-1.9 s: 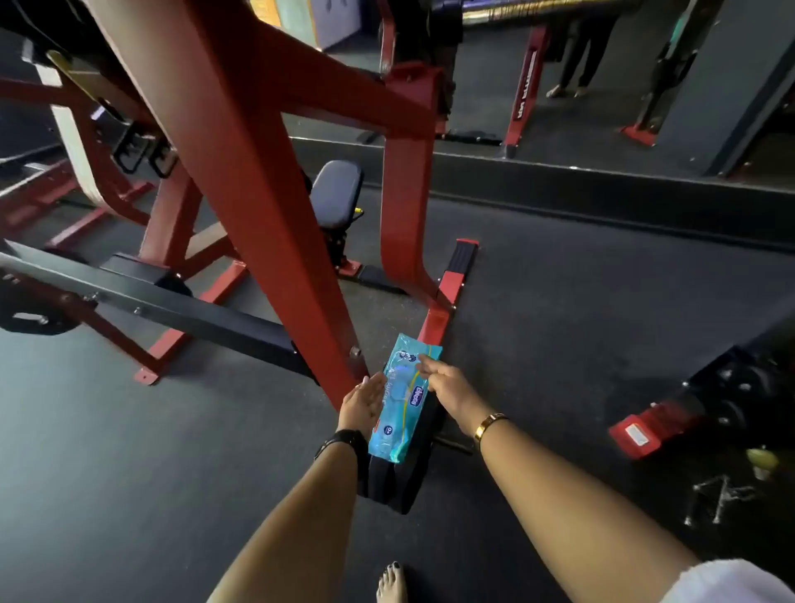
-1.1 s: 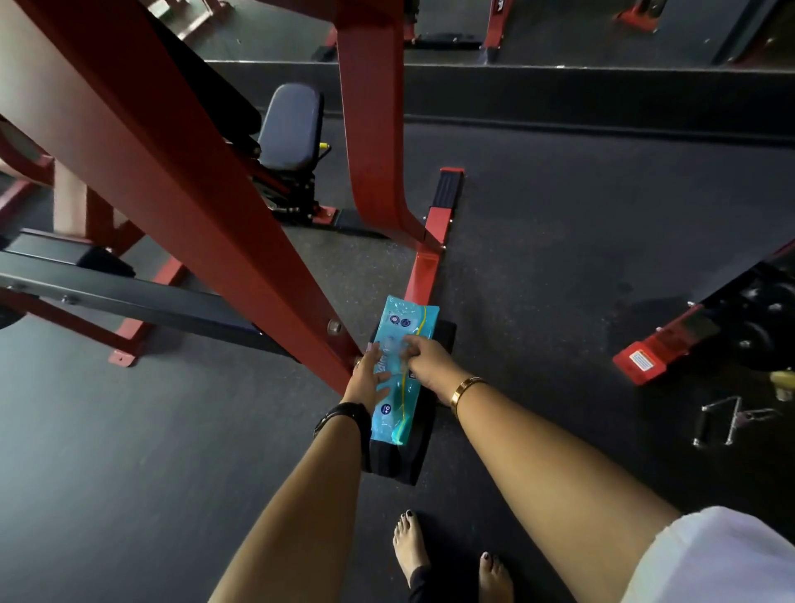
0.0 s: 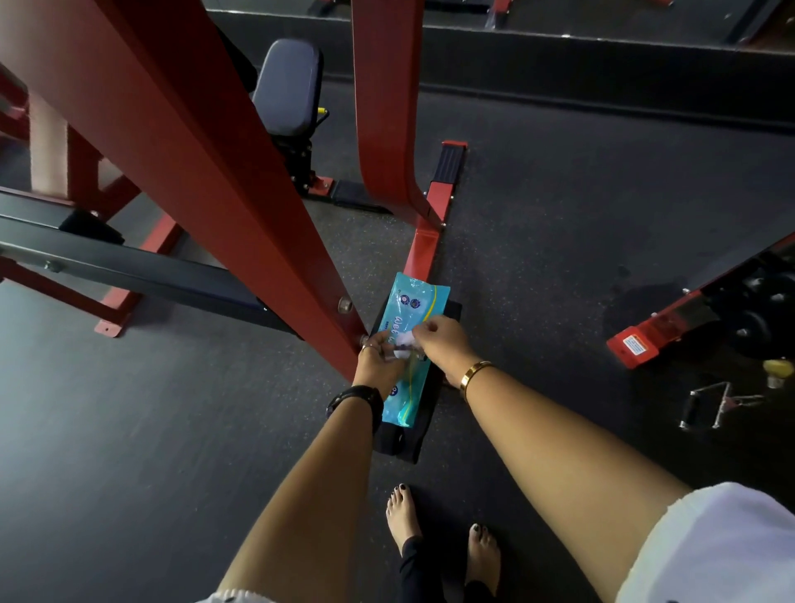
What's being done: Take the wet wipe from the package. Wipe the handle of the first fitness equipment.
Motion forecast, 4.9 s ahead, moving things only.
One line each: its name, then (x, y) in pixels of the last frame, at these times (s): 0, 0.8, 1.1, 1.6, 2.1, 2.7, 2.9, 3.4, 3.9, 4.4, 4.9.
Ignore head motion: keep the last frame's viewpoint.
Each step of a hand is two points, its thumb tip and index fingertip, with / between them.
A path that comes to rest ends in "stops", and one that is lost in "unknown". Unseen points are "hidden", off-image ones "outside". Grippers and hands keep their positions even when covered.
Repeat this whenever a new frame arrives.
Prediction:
blue wet wipe package: (409, 353) (409, 351) (410, 356) (401, 327) stops
white wet wipe: (405, 341) (437, 314) (435, 329) (460, 328) (501, 312) (572, 373) (613, 390) outside outside outside outside
left hand: (408, 358)/(389, 338) (382, 328)/(383, 338) (395, 304)/(401, 320) (458, 307)/(456, 326) (507, 301)/(494, 314) (532, 375)/(542, 367) (555, 382)/(579, 378) outside/(793, 244) outside outside outside
right hand: (417, 330)/(419, 336) (459, 304)/(456, 304) (451, 307)/(450, 308) (463, 302)/(464, 300) (516, 311)/(527, 307) (609, 373)/(603, 380) (664, 396)/(658, 404) outside outside outside outside

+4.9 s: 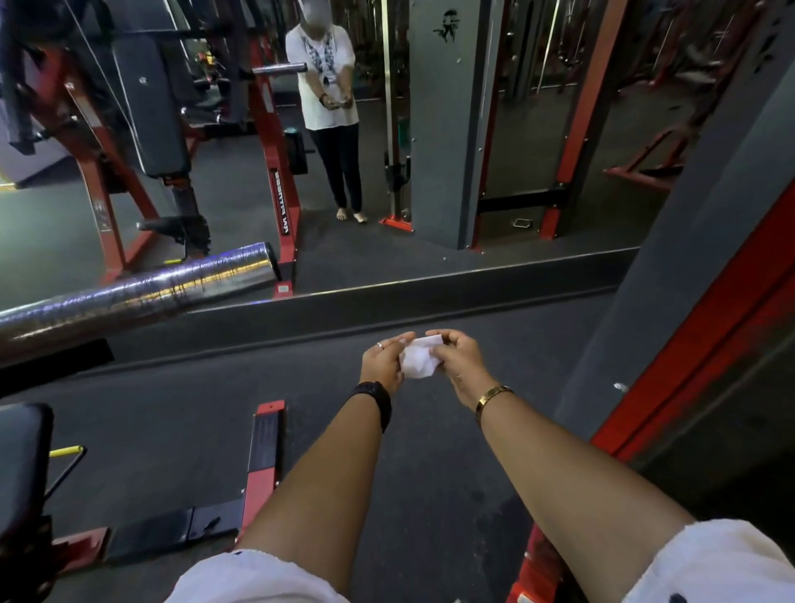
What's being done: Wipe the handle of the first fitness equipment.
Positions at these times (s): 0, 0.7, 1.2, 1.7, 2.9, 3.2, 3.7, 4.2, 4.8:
white wet wipe: (420, 357) (435, 230) (387, 191) (299, 191) (76, 251) (17, 283) outside outside outside
left hand: (407, 346)/(413, 341) (409, 207)/(429, 216) (360, 175)/(381, 183) (268, 179)/(287, 183) (26, 255)/(47, 253) outside outside (5, 323)/outside outside
right hand: (436, 356)/(427, 339) (447, 213)/(444, 213) (396, 174)/(393, 176) (297, 171)/(295, 178) (51, 236)/(53, 246) (11, 276)/outside outside outside outside

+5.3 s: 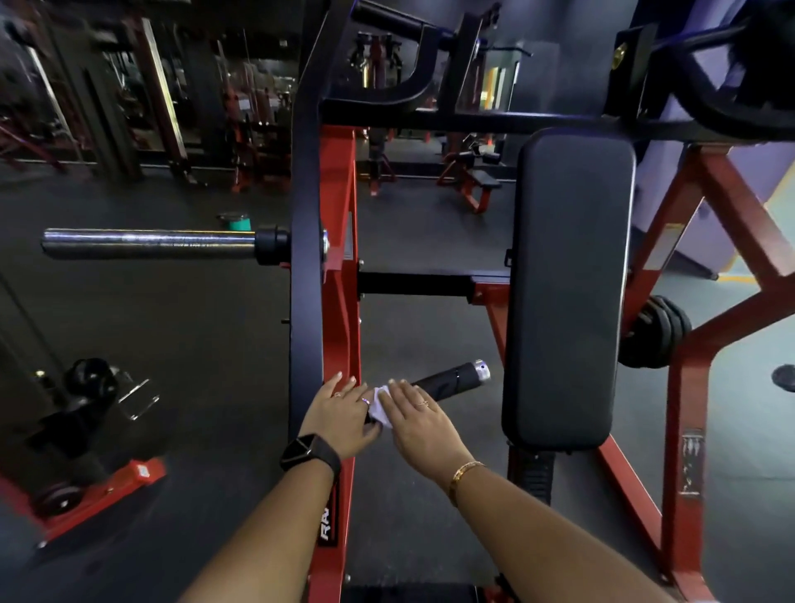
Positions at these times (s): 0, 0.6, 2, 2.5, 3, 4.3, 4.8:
white wet wipe: (379, 405) (392, 405) (400, 387) (400, 384) (420, 379) (406, 381) (480, 368)
left hand: (379, 424)/(372, 402) (382, 423)/(371, 404) (382, 415)/(371, 389) (382, 418)/(369, 403) (387, 416)/(375, 381) (378, 433)/(383, 390) (385, 416)/(391, 374)
right hand: (399, 433)/(383, 398) (423, 412)/(401, 389) (423, 418)/(398, 397) (414, 415)/(395, 390) (444, 404)/(426, 375) (426, 414)/(402, 389) (485, 383)/(483, 359)

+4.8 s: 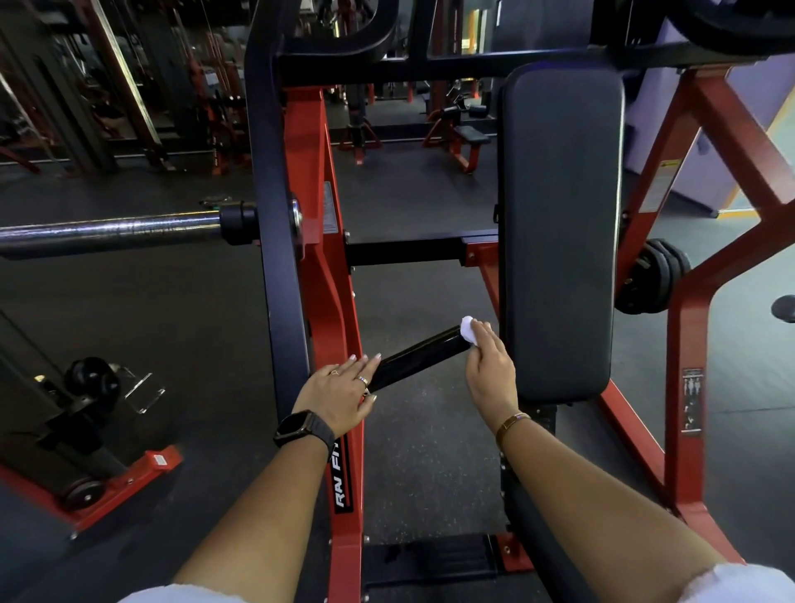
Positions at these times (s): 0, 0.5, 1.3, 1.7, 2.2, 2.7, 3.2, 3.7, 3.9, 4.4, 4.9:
white wet wipe: (468, 329) (472, 336) (459, 323) (454, 323) (408, 336) (385, 365) (368, 393) (396, 395) (395, 389) (483, 311) (382, 372)
left hand: (375, 387)/(377, 345) (371, 402)/(375, 359) (372, 394)/(375, 353) (374, 387)/(377, 345) (377, 384)/(347, 328) (371, 387)/(347, 330) (378, 383)/(348, 330) (376, 387)/(354, 331) (374, 389)/(356, 336) (375, 384)/(361, 333) (368, 396)/(353, 351)
right hand: (474, 345)/(472, 320) (452, 335)/(467, 331) (454, 325)/(457, 321) (455, 323)/(458, 328) (371, 361)/(375, 360) (395, 371)/(389, 352) (390, 404)/(370, 377) (417, 366)/(393, 374) (411, 365)/(392, 355) (500, 305)/(483, 304) (404, 382)/(404, 345)

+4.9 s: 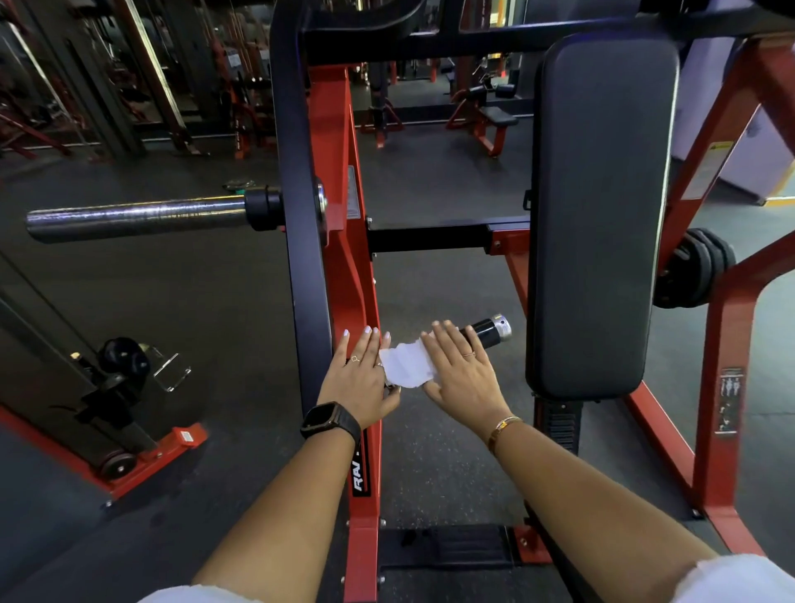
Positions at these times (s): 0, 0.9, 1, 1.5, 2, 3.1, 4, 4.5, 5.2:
white wet wipe: (407, 364) (403, 359) (424, 353) (405, 366) (413, 341) (442, 330) (402, 372) (454, 328) (438, 334)
left hand: (392, 388)/(377, 342) (398, 382)/(380, 334) (397, 381)/(383, 331) (394, 389)/(387, 340) (402, 383)/(374, 323) (405, 378)/(379, 323) (394, 399)/(383, 352) (391, 386)/(408, 345) (381, 387)/(424, 356)
right hand: (430, 376)/(430, 337) (427, 383)/(401, 360) (456, 367)/(428, 343) (454, 387)/(420, 362) (429, 387)/(407, 352) (461, 374)/(437, 334) (433, 388)/(406, 376) (476, 373)/(448, 335) (462, 381)/(435, 353)

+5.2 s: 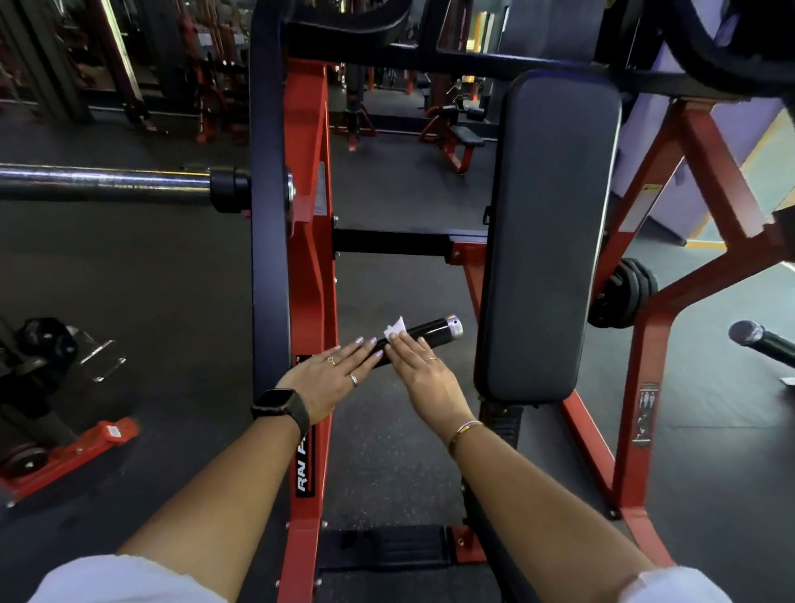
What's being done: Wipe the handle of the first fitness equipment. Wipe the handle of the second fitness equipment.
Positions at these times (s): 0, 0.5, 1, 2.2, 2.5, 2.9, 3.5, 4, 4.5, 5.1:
white wet wipe: (395, 329) (390, 329) (420, 330) (437, 334) (364, 355) (413, 365) (539, 378) (663, 401) (785, 470) outside
left hand: (336, 377)/(380, 348) (342, 384)/(382, 353) (334, 376)/(385, 352) (332, 374)/(383, 347) (347, 375)/(373, 337) (410, 355)/(405, 316) (538, 364)/(547, 367) (689, 392)/(690, 396) outside outside
right hand: (415, 375)/(391, 347) (417, 359)/(394, 333) (445, 365)/(427, 321) (444, 352)/(442, 344) (373, 353)/(372, 364) (420, 358)/(413, 356) (562, 367)/(555, 363) (687, 399)/(686, 383) outside outside

